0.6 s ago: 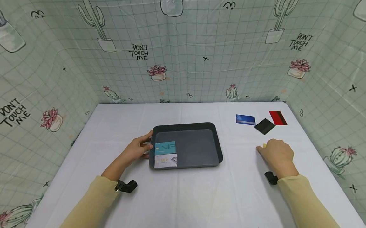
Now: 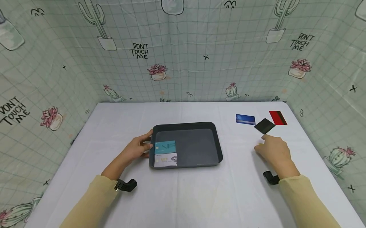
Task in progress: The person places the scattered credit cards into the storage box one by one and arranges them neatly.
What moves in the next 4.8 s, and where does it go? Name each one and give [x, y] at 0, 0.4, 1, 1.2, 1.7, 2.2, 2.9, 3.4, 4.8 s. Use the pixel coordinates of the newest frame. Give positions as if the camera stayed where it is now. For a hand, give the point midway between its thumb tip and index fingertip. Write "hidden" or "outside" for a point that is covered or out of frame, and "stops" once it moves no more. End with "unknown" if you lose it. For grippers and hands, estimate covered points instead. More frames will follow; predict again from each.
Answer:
yellow credit card: hidden hidden [273, 146] [274, 147] [273, 151] [267, 145] [258, 136] [250, 133] [239, 133]
right hand: [261, 143] [258, 138] [274, 139] [277, 140] [275, 144] [272, 136] [267, 136] [258, 135] [247, 131]

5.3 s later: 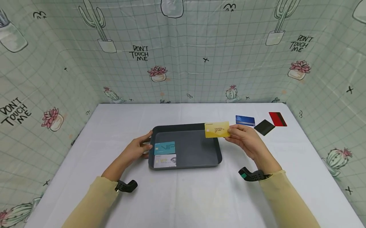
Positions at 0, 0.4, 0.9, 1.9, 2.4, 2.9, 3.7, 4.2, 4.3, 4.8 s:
yellow credit card: [217, 130] [203, 129] [187, 131] [180, 134] [181, 135] [179, 135] [173, 136] [169, 136] [168, 136] [165, 138]
right hand: [227, 128] [213, 129] [195, 131] [188, 135] [190, 135] [188, 135] [184, 135] [182, 133] [181, 133] [179, 135]

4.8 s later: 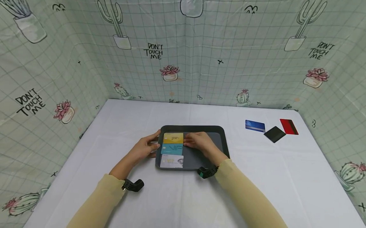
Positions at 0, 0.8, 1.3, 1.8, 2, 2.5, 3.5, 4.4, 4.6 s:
black VIP card: [275, 134] [275, 134] [275, 134] [275, 134] [275, 134] [275, 134] [276, 133] [280, 130] [282, 130]
right hand: [188, 136] [173, 146] [174, 144] [193, 136] [207, 131] [251, 127] [274, 133] [284, 128] [286, 130]

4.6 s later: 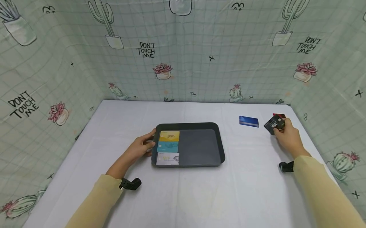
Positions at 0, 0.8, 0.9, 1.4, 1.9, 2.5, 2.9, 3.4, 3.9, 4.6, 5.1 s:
black VIP card: [274, 124] [259, 119] [257, 119] [243, 118] [221, 123] [210, 140] [210, 147] [209, 152] [209, 155] stops
right hand: [278, 124] [264, 119] [262, 118] [249, 114] [226, 119] [212, 134] [211, 141] [208, 145] [209, 149] stops

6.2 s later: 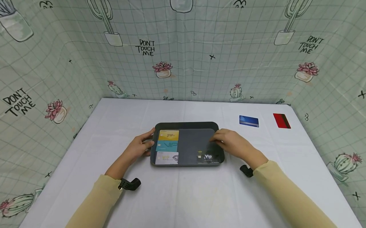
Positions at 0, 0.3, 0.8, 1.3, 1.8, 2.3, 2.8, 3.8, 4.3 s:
right hand: [214, 141] [217, 140] [224, 137] [232, 137] [239, 135] [244, 134] [247, 133] [249, 128] [250, 126]

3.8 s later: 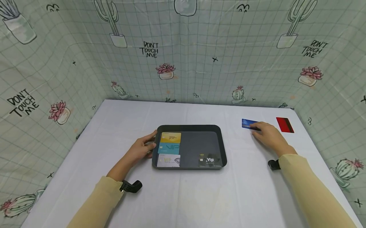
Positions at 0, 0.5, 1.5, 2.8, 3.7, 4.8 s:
right hand: [251, 129] [252, 127] [252, 129] [254, 127] [256, 123] [254, 122]

